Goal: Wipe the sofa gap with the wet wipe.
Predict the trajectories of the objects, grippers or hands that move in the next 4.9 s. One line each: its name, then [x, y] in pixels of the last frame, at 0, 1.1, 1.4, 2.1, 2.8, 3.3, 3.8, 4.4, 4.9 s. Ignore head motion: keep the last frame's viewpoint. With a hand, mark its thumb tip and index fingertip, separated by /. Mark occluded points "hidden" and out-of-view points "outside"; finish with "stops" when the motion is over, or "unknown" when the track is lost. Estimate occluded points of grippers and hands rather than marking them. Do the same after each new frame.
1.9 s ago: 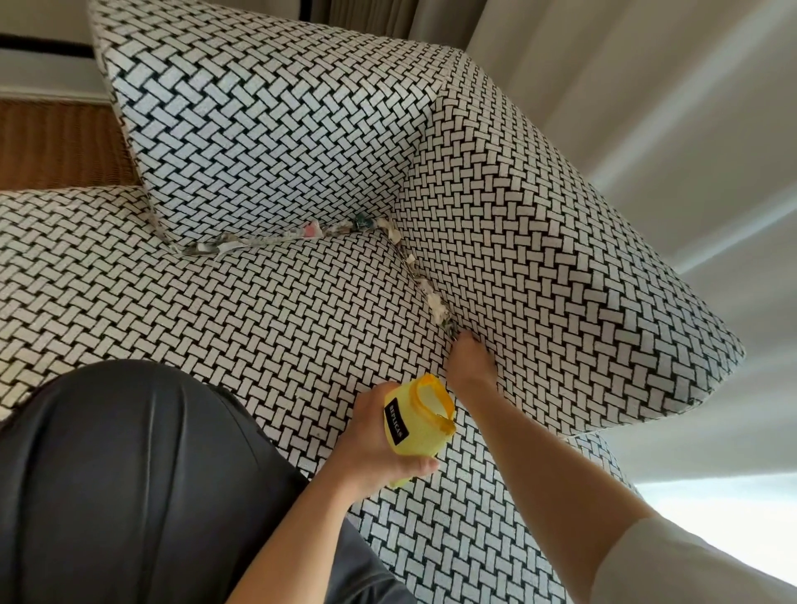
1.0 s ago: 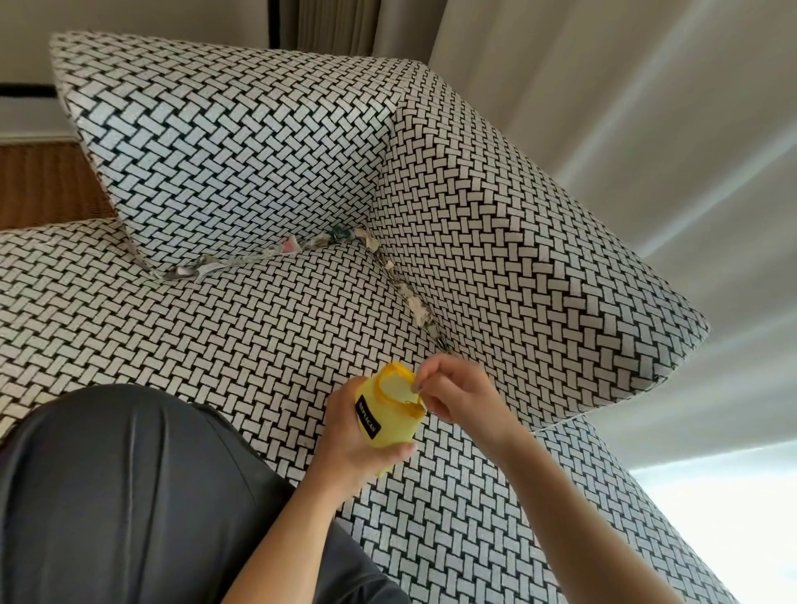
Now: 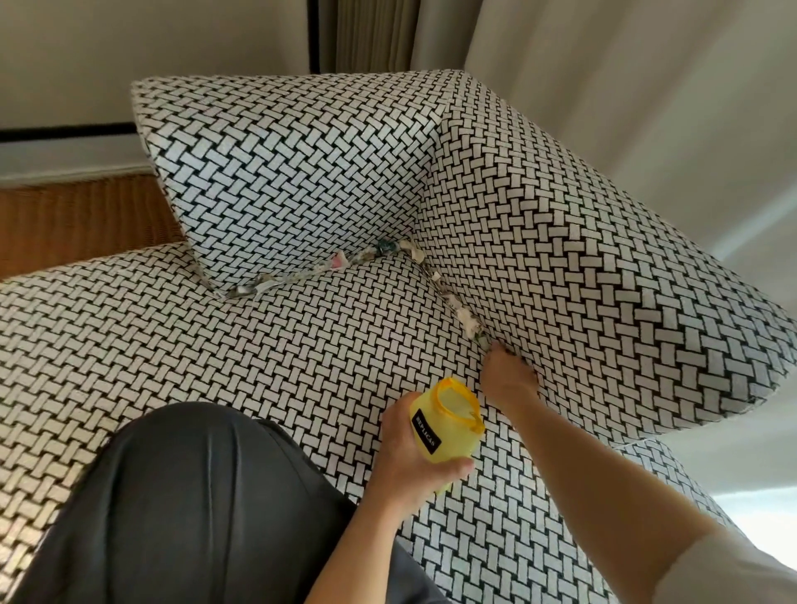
yellow zip pouch: [445, 422] [443, 422] [437, 419] [375, 353] [350, 354] [353, 356] [357, 356] [356, 354] [346, 318]
silver coin: hidden [464, 377] [452, 391] hidden hidden hidden hidden hidden hidden
left hand: [475, 469]/[438, 400] [471, 465]/[434, 400] [469, 464]/[430, 396] [412, 371]/[358, 337] [385, 361]/[322, 347] [389, 362]/[323, 347] [390, 360]/[323, 349] [380, 353]/[323, 350] [377, 328]/[318, 310]
right hand: [492, 355]/[493, 354] [468, 364]/[475, 390] [448, 378]/[454, 401] [452, 294]/[443, 295] [440, 286]/[437, 281] [357, 312]/[363, 325] [428, 282]/[423, 273] [427, 266]/[426, 263] [370, 291]/[362, 285]

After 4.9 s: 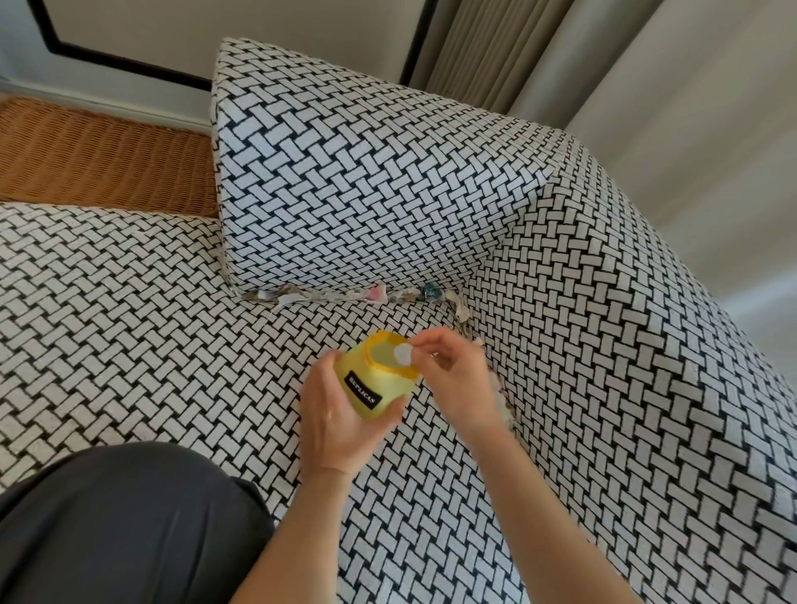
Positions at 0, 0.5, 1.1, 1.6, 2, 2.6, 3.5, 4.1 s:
yellow zip pouch: [375, 374] [370, 371] [374, 363] [374, 355] stops
left hand: [407, 398]/[345, 352] [404, 422]/[340, 339] [398, 407]/[337, 341] [394, 398]/[337, 335] stops
right hand: [412, 351]/[407, 343] [403, 333]/[392, 342] [464, 333]/[466, 317] [473, 323]/[469, 322] [471, 316]/[468, 316] [466, 311]/[460, 307] [427, 299]/[419, 296] [446, 302]/[452, 305]

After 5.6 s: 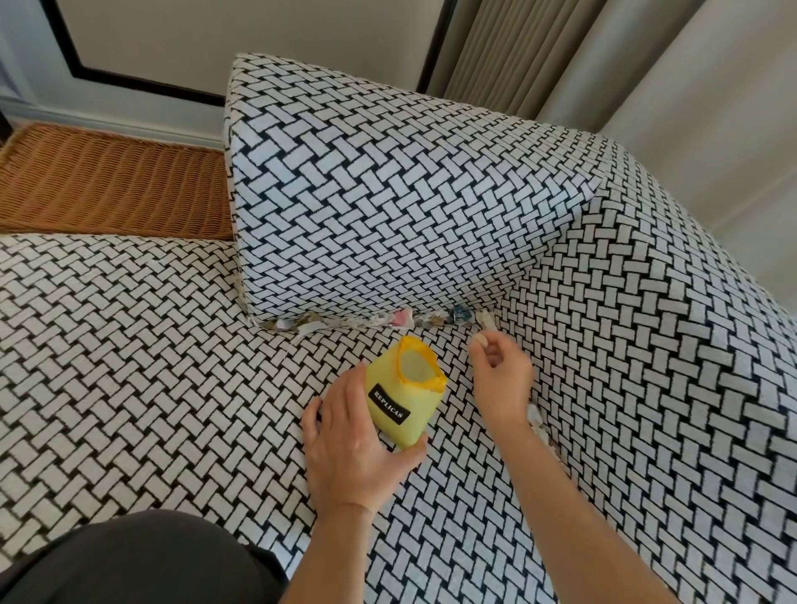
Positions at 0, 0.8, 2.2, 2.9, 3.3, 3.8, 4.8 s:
right hand: [473, 341]/[469, 342] [458, 326]/[462, 325] [428, 343]/[435, 321] [427, 325]/[436, 325] [452, 312]/[442, 330] [428, 335]/[422, 317] [426, 332]/[417, 346]

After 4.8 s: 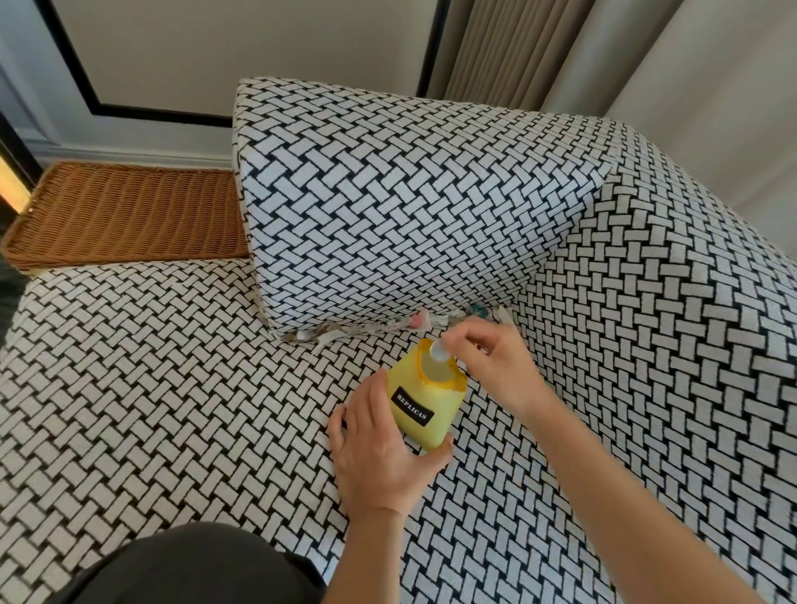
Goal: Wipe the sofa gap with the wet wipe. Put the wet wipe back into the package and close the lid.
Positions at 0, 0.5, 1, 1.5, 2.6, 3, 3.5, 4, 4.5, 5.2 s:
yellow zip pouch: [426, 395] [425, 395] [380, 388] [379, 388] [380, 386] [379, 386] [377, 387] [381, 386] [382, 382] [293, 371]
left hand: [452, 438]/[386, 374] [452, 436]/[382, 375] [423, 430]/[343, 386] [418, 427]/[332, 385] [417, 419]/[336, 384] [418, 421]/[337, 383] [419, 415]/[336, 382] [417, 416]/[336, 381] [423, 411]/[341, 369] [276, 316]/[277, 322]
right hand: [442, 333]/[434, 349] [415, 321]/[408, 319] [400, 320]/[410, 325] [423, 323]/[416, 327] [407, 324]/[404, 329] [383, 319]/[405, 329] [390, 314]/[400, 324] [416, 311]/[408, 316] [393, 346]/[404, 375] [345, 270]/[349, 313]

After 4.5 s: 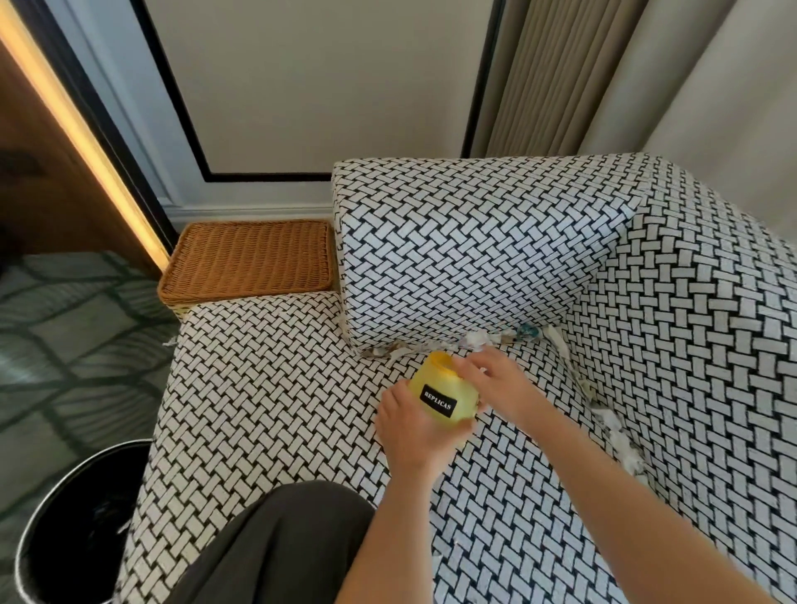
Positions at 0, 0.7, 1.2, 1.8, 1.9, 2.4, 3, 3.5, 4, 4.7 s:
yellow zip pouch: [443, 389] [386, 366] [319, 337] [334, 388] [334, 368] [366, 390] [365, 397] [369, 331] [268, 314] [205, 254]
left hand: [479, 414]/[409, 379] [374, 330]/[373, 335] [273, 282]/[285, 286] [310, 331]/[298, 325] [300, 316]/[286, 295] [325, 304]/[304, 258] [341, 273]/[346, 295] [233, 281]/[247, 296] [256, 340]/[257, 328] [192, 266]/[189, 264]
right hand: [451, 358]/[462, 383] [420, 298]/[423, 326] [386, 250]/[395, 272] [408, 253]/[403, 241] [401, 285]/[399, 278] [389, 306]/[393, 350] [371, 315]/[379, 331] [427, 252]/[418, 277] [333, 248]/[317, 281] [224, 257]/[228, 253]

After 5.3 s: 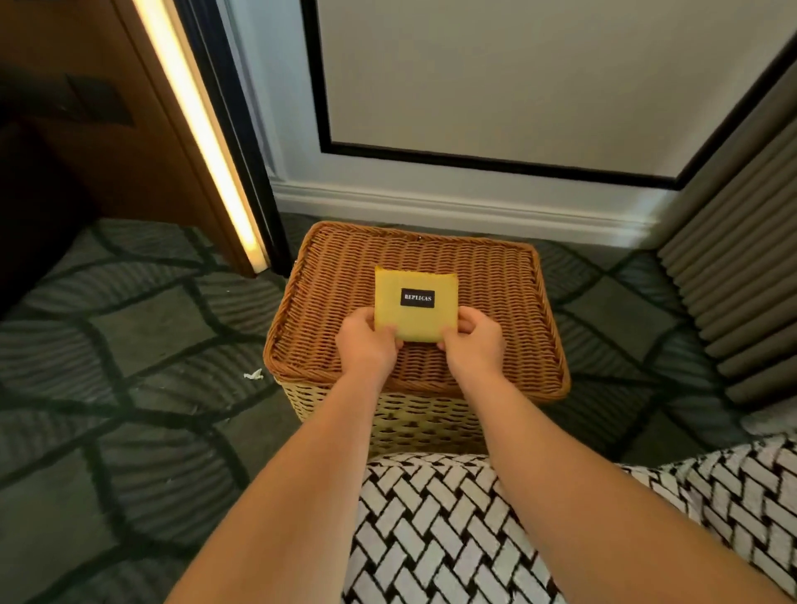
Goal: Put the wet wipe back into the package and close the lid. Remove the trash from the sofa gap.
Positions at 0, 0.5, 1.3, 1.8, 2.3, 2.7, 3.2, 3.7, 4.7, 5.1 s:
left hand: [388, 324]/[386, 315] [399, 349]/[387, 349] unknown
right hand: [445, 327]/[446, 307] [446, 333]/[447, 325] outside outside outside outside outside outside outside outside

